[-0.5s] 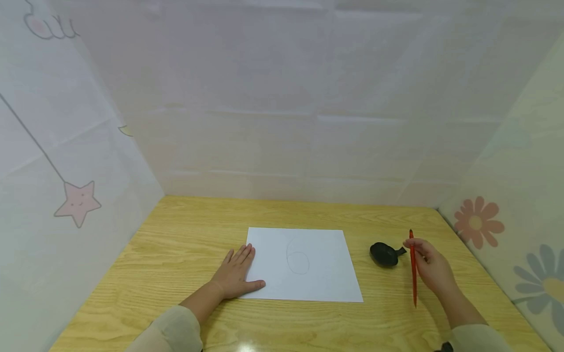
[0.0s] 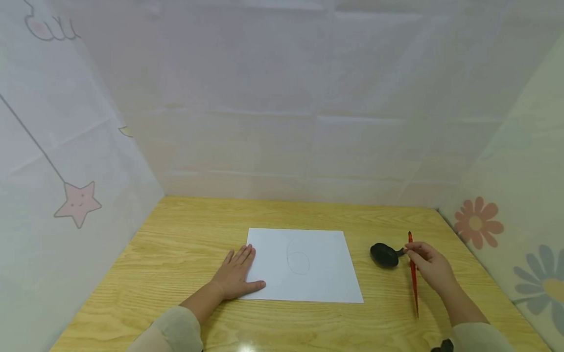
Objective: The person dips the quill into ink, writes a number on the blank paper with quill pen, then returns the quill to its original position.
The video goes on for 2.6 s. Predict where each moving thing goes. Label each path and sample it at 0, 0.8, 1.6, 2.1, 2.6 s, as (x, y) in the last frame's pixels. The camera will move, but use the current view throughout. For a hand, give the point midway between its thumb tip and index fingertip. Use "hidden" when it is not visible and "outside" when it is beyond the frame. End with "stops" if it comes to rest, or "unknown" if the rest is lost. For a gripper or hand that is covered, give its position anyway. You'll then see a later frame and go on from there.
red feather quill pen: (414, 275) (420, 285) (416, 286) stops

